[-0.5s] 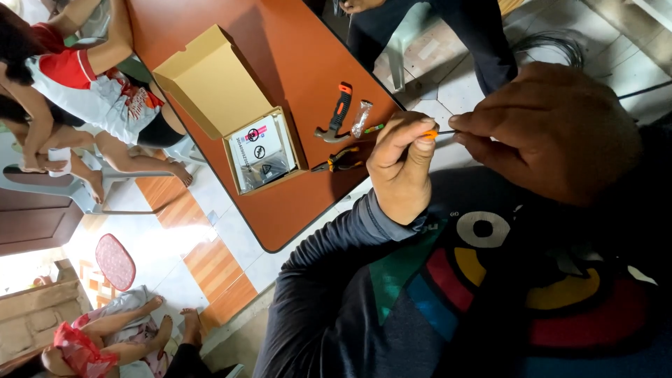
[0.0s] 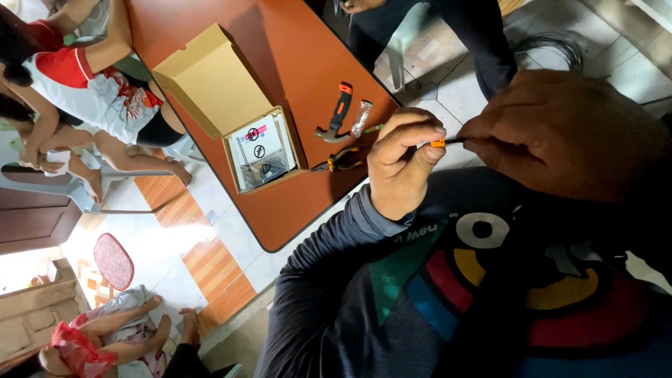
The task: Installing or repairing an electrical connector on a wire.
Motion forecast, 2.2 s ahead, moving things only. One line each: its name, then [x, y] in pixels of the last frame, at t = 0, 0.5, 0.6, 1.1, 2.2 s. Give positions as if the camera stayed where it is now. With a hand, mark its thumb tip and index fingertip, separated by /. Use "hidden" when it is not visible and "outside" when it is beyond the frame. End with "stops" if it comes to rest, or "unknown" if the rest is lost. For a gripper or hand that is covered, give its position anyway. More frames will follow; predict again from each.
thin black cable: [456, 140] [450, 141] [454, 143] [451, 153] [430, 136]
left hand: [445, 146]/[442, 133] [443, 153]/[437, 138] [444, 154]/[439, 139] [437, 153]/[436, 147] [431, 140]/[424, 126]
right hand: [476, 165]/[469, 138] [464, 164]/[452, 132] [466, 164]/[455, 134] [457, 168]/[453, 145] [450, 161]/[449, 137]

